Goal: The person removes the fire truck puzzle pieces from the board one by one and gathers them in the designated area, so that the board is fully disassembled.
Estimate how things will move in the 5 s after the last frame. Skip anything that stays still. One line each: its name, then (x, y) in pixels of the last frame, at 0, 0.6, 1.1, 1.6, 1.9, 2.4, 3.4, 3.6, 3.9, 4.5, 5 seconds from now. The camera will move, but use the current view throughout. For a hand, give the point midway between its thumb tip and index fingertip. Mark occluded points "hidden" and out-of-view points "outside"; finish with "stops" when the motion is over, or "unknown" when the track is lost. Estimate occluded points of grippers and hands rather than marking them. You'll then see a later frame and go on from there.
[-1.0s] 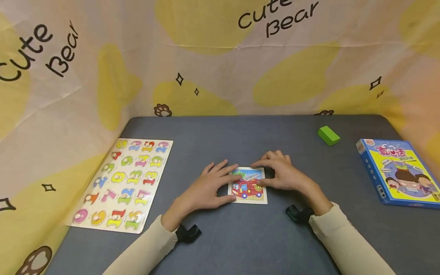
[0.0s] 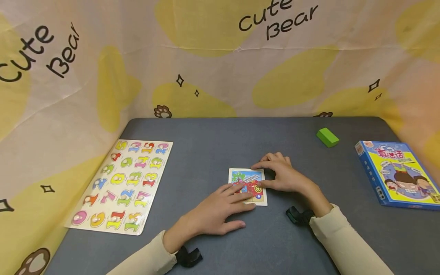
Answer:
right hand: (252, 178) (252, 177) (244, 175) (235, 178) stops

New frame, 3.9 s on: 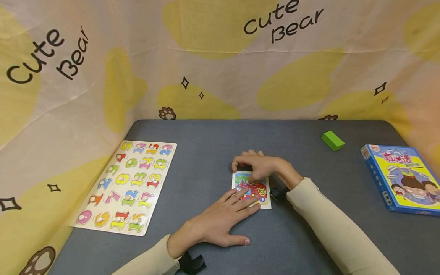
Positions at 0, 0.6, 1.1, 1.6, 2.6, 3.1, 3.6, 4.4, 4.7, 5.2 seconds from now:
green and blue corner puzzle piece: (241, 178) (241, 178) (241, 178) (240, 177) (242, 174) (251, 158) (252, 149) (251, 148) (249, 145) (247, 140)
right hand: (241, 177) (242, 178) (241, 178) (237, 179) (240, 174) (250, 159) (250, 149) (251, 148) (249, 145) (247, 139)

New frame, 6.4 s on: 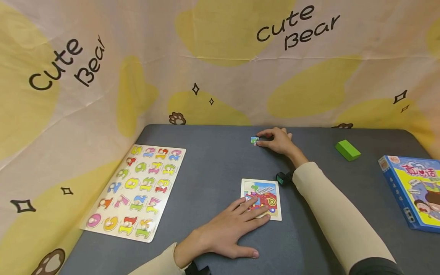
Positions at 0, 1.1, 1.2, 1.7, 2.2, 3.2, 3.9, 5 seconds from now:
right hand: (255, 139) (255, 136) (258, 134) (277, 135) (265, 167) (259, 187) stops

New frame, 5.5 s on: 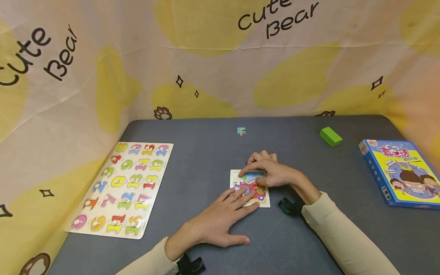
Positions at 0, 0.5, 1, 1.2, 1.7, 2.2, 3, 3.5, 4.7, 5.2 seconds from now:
blue puzzle piece with green tab: (249, 176) (249, 176) (249, 176) (249, 176) (249, 176) (249, 177) (249, 176) (250, 175) (256, 155) (260, 145)
right hand: (247, 179) (247, 178) (246, 178) (246, 178) (246, 179) (245, 180) (244, 179) (245, 178) (252, 157) (257, 147)

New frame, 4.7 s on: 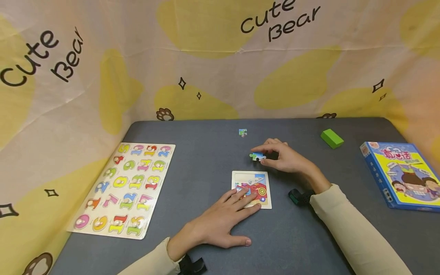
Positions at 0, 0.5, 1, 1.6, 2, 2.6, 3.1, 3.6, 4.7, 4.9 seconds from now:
blue puzzle piece with green tab: (258, 157) (262, 147) (261, 138) (261, 137) (260, 135) stops
right hand: (254, 158) (259, 148) (258, 139) (262, 137) (261, 135) (261, 131) (261, 131) (264, 130) (255, 184) (255, 185)

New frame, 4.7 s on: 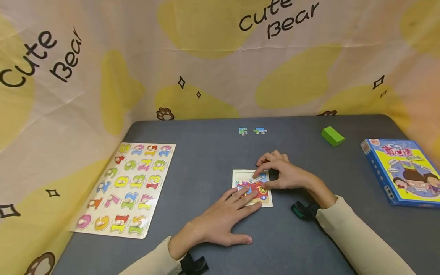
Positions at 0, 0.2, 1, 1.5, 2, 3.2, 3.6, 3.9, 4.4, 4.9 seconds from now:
blue puzzle piece with white ladder: (262, 177) (262, 177) (262, 177) (262, 177) (262, 177) (262, 177) (261, 177) (261, 177) (261, 175) (271, 160)
right hand: (256, 183) (256, 183) (255, 184) (255, 185) (255, 186) (255, 186) (255, 182) (255, 181) (256, 179) (267, 161)

